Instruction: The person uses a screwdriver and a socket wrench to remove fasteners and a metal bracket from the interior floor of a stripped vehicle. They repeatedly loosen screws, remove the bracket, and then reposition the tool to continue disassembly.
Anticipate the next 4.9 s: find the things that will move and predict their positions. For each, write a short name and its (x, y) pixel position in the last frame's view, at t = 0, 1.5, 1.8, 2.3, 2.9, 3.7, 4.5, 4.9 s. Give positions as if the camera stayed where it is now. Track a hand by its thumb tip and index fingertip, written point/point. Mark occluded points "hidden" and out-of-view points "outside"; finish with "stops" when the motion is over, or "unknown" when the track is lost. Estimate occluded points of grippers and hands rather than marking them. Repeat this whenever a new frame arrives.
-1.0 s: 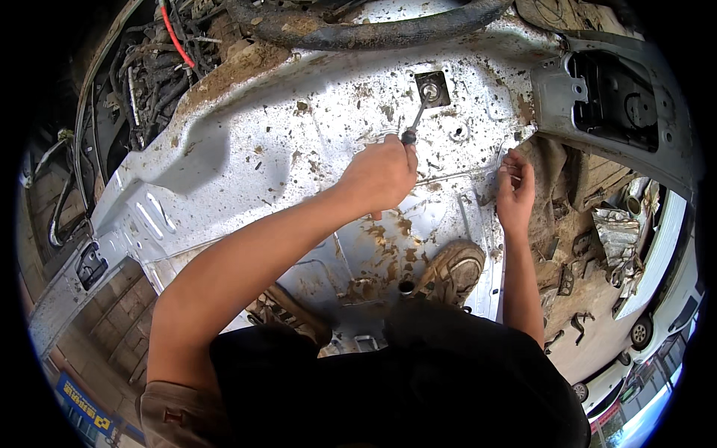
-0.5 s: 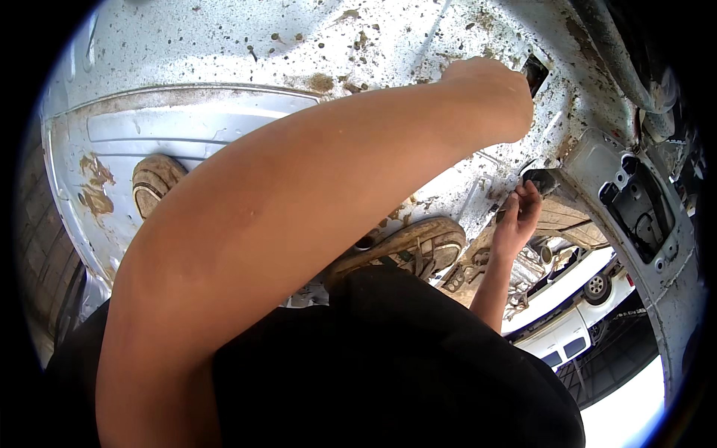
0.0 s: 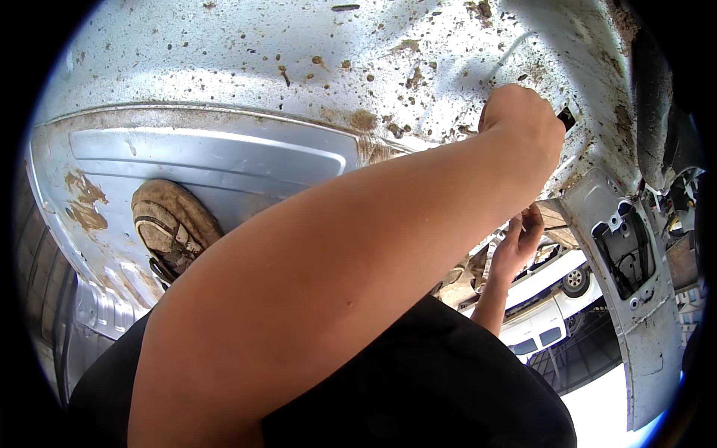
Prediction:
screwdriver with black and red handle: hidden (583, 144) (573, 154) (59, 279) (29, 216) hidden (104, 164) (461, 247)
left hand: (519, 146)/(516, 145) (574, 144)/(574, 123) (575, 155)/(573, 132) unknown
right hand: (518, 216)/(529, 206) (529, 199)/(540, 189) (539, 175)/(541, 172) (543, 112)/(545, 105) (547, 110)/(548, 108) (547, 157)/(540, 139) (532, 167)/(546, 124) (471, 258)/(481, 250)

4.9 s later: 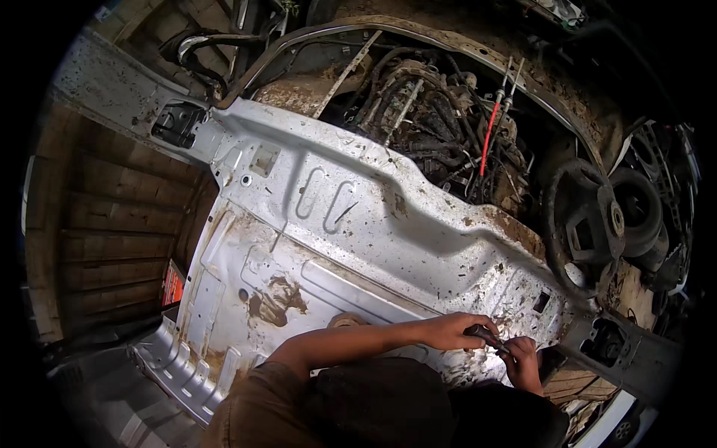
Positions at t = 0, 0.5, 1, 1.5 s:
screwdriver with black and red handle: (495, 342) (527, 413) (505, 427) (494, 424)
left hand: (481, 346)/(495, 334) (473, 328)/(473, 326) (424, 293)/(419, 292) (392, 265)/(382, 263)
right hand: (503, 357)/(505, 350) (512, 427)/(503, 424) (503, 430)/(503, 425) (490, 427)/(493, 426)

